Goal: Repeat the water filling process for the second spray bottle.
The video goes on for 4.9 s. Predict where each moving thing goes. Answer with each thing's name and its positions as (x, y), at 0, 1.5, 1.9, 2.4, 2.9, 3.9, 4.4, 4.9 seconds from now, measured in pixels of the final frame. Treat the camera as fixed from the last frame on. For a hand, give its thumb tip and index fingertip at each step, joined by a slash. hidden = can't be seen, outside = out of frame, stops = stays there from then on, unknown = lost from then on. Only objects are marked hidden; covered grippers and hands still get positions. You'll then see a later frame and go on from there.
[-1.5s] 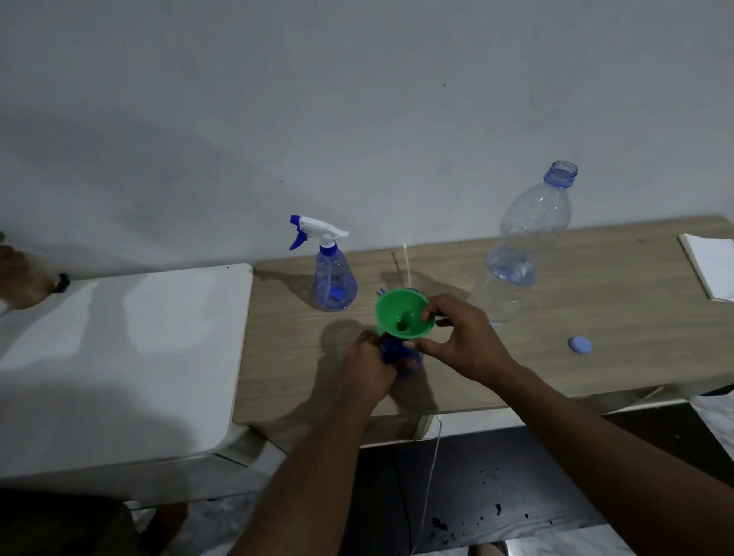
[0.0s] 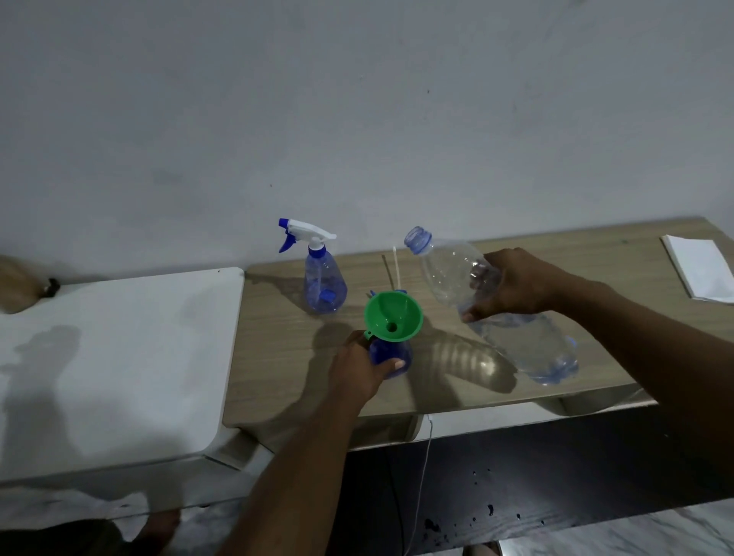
clear plastic water bottle: (495, 305) (512, 321) (511, 321) (503, 312) (485, 249) (475, 233) stops
right hand: (465, 319)/(473, 288) (493, 341)/(491, 297) (492, 342)/(490, 297) (481, 329)/(492, 295) (458, 254)/(485, 240) (380, 351)/(389, 279) (382, 345)/(389, 272) (389, 337)/(396, 270)

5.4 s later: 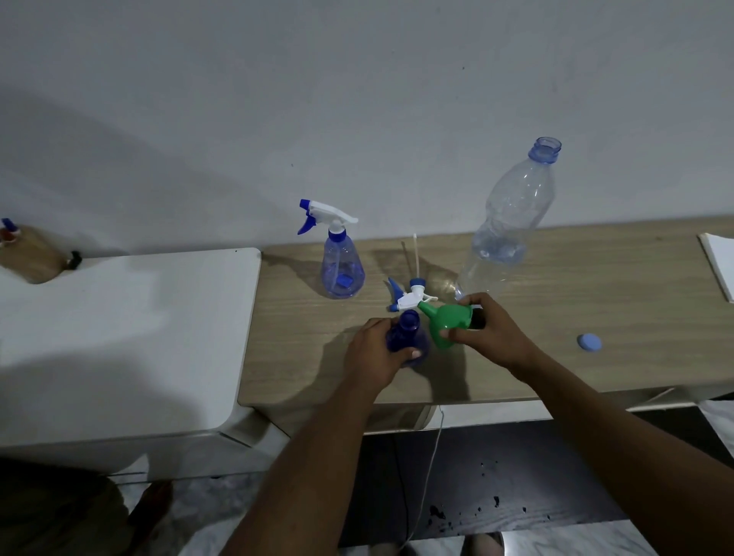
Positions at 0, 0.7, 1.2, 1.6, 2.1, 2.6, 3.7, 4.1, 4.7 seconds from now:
green plastic funnel: (448, 322) (448, 348) stops
white and blue spray head with tube: (409, 297) (409, 297) (398, 289) (392, 260) (435, 219) (399, 228) (372, 293) (362, 300) (360, 302)
left hand: (421, 354)/(400, 325) (418, 351)/(395, 324) (406, 351)/(389, 328) (413, 351)/(388, 324) (413, 352)/(390, 325) (410, 351)/(389, 322) (400, 352)/(388, 323) stops
right hand: (445, 338)/(459, 311) (443, 348)/(469, 325) (418, 314)/(408, 290) (408, 280)/(408, 274) (441, 246)/(444, 246) (419, 246)/(426, 241) (403, 318)/(398, 290) (397, 324)/(393, 301) (391, 327)/(394, 302)

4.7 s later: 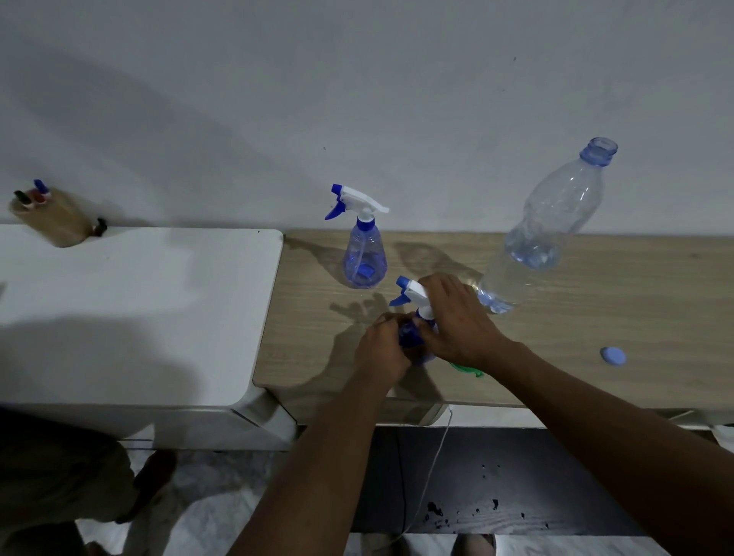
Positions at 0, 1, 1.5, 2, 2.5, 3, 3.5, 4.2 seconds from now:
dark blue round spray bottle: (414, 337) (441, 372) (521, 490) (518, 506) (527, 494) (438, 366) (424, 262) (423, 266)
white and blue spray head with tube: (416, 295) (457, 324) (504, 402) (495, 414) (510, 405) (446, 295) (425, 207) (425, 221)
left hand: (419, 347)/(408, 321) (458, 396)/(440, 361) (556, 510)/(514, 486) (560, 536)/(518, 506) (569, 523)/(516, 483) (455, 373)/(426, 349) (432, 278)/(423, 256) (433, 293)/(420, 266)
right hand: (414, 322)/(420, 297) (447, 354)/(462, 332) (477, 416)/(466, 400) (473, 421)/(459, 409) (482, 410)/(481, 424) (449, 303)/(469, 312) (429, 212)/(431, 208) (435, 240)/(432, 224)

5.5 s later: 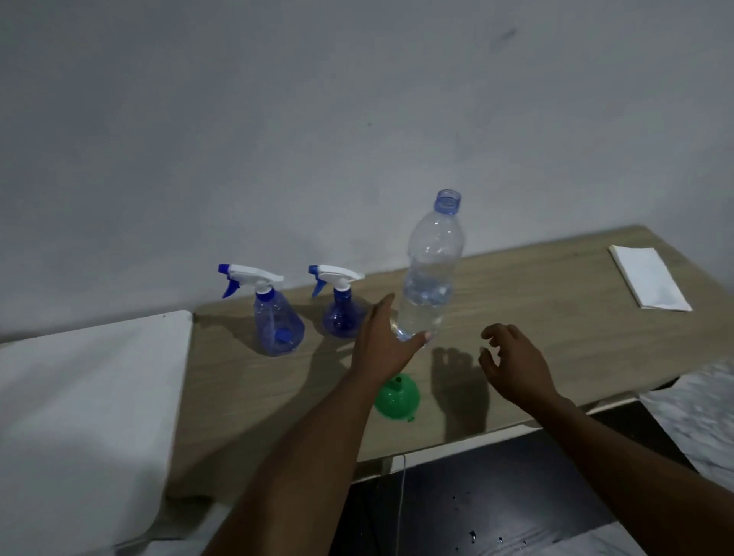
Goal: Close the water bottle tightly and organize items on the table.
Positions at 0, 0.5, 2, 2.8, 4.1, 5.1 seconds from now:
green plastic funnel: (397, 397) (397, 397) (397, 397) (397, 397) (400, 380) (394, 293)
clear plastic water bottle: (429, 271) (450, 269) (522, 269) (516, 276) (515, 274) (472, 214)
light blue bottle cap: hidden (542, 360) (610, 188) (610, 195) (551, 200) (494, 147)
left hand: (432, 333)/(399, 297) (483, 293)/(436, 272) (561, 282)/(504, 276) (551, 289)/(502, 279) (402, 368)/(393, 358) (388, 281)/(382, 276)
right hand: (482, 354)/(484, 338) (538, 363)/(528, 350) (549, 197)/(538, 195) (540, 204)/(540, 205) (492, 285)/(508, 263) (451, 227)/(470, 208)

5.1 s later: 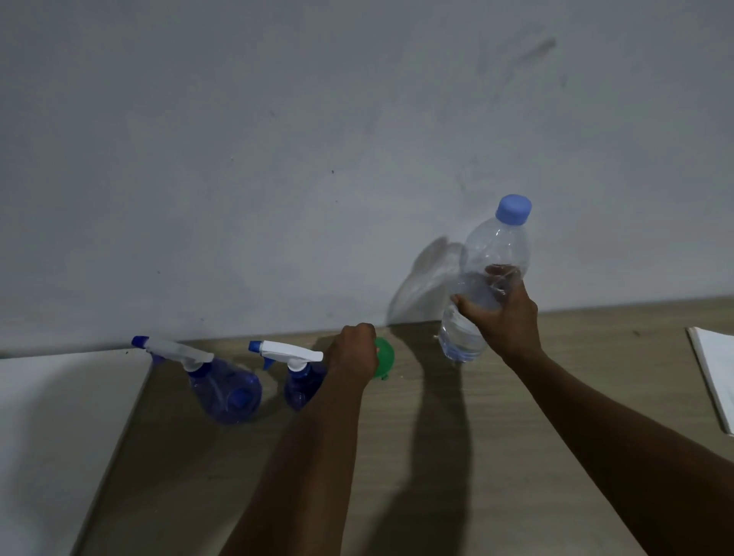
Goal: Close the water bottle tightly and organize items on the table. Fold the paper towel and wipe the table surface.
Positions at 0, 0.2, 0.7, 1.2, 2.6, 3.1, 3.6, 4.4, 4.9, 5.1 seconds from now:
dark blue round spray bottle: (303, 386) (303, 386) (303, 386) (303, 386) (306, 343) stops
white and blue spray head with tube: (286, 353) (286, 353) (286, 353) (286, 353) (284, 304) stops
light blue conical spray bottle: (221, 387) (221, 387) (221, 387) (221, 387) (231, 330) (228, 334) stops
white paper towel sheet: (717, 373) (717, 373) (717, 373) (717, 373) (717, 373) (717, 373) (717, 373) (717, 373) (731, 382) (727, 381)
left hand: (372, 347)/(369, 337) (372, 348)/(369, 338) (379, 362)/(369, 335) (284, 432)/(282, 423) (235, 349)/(188, 333) (367, 429)/(357, 410) outside outside outside outside
right hand: (452, 300)/(485, 273) (452, 304)/(485, 276) (452, 341)/(510, 303) (348, 408)/(369, 377) (291, 349)/(327, 324) (450, 425)/(468, 394) outside outside outside outside

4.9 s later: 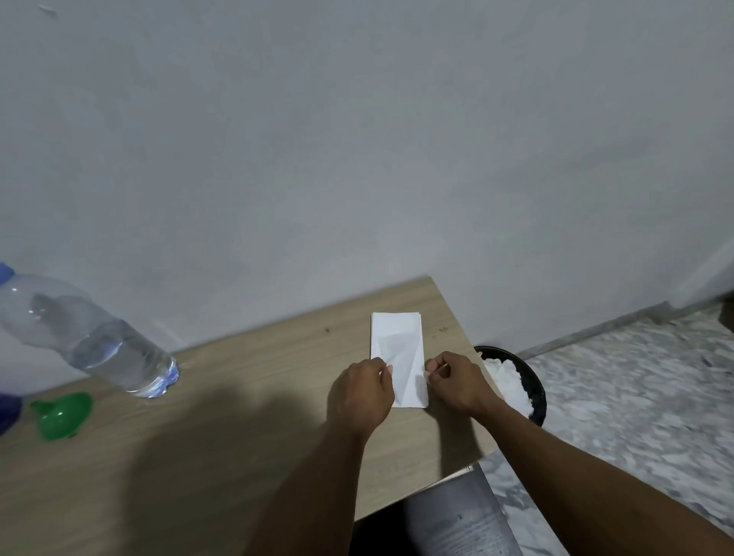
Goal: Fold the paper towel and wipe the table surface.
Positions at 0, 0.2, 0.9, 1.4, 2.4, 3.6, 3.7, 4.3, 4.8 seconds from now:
white paper towel sheet: (399, 357) (396, 357) (374, 357) (354, 351) (331, 383) outside outside outside outside
left hand: (386, 366)/(381, 381) (378, 357)/(375, 372) (349, 366)/(348, 379) (325, 332)/(327, 343) (298, 352)/(294, 365) outside outside outside outside
right hand: (434, 374)/(431, 377) (419, 363)/(414, 361) (399, 369)/(391, 372) (393, 358)/(389, 369) (338, 415)/(338, 392) outside outside outside outside

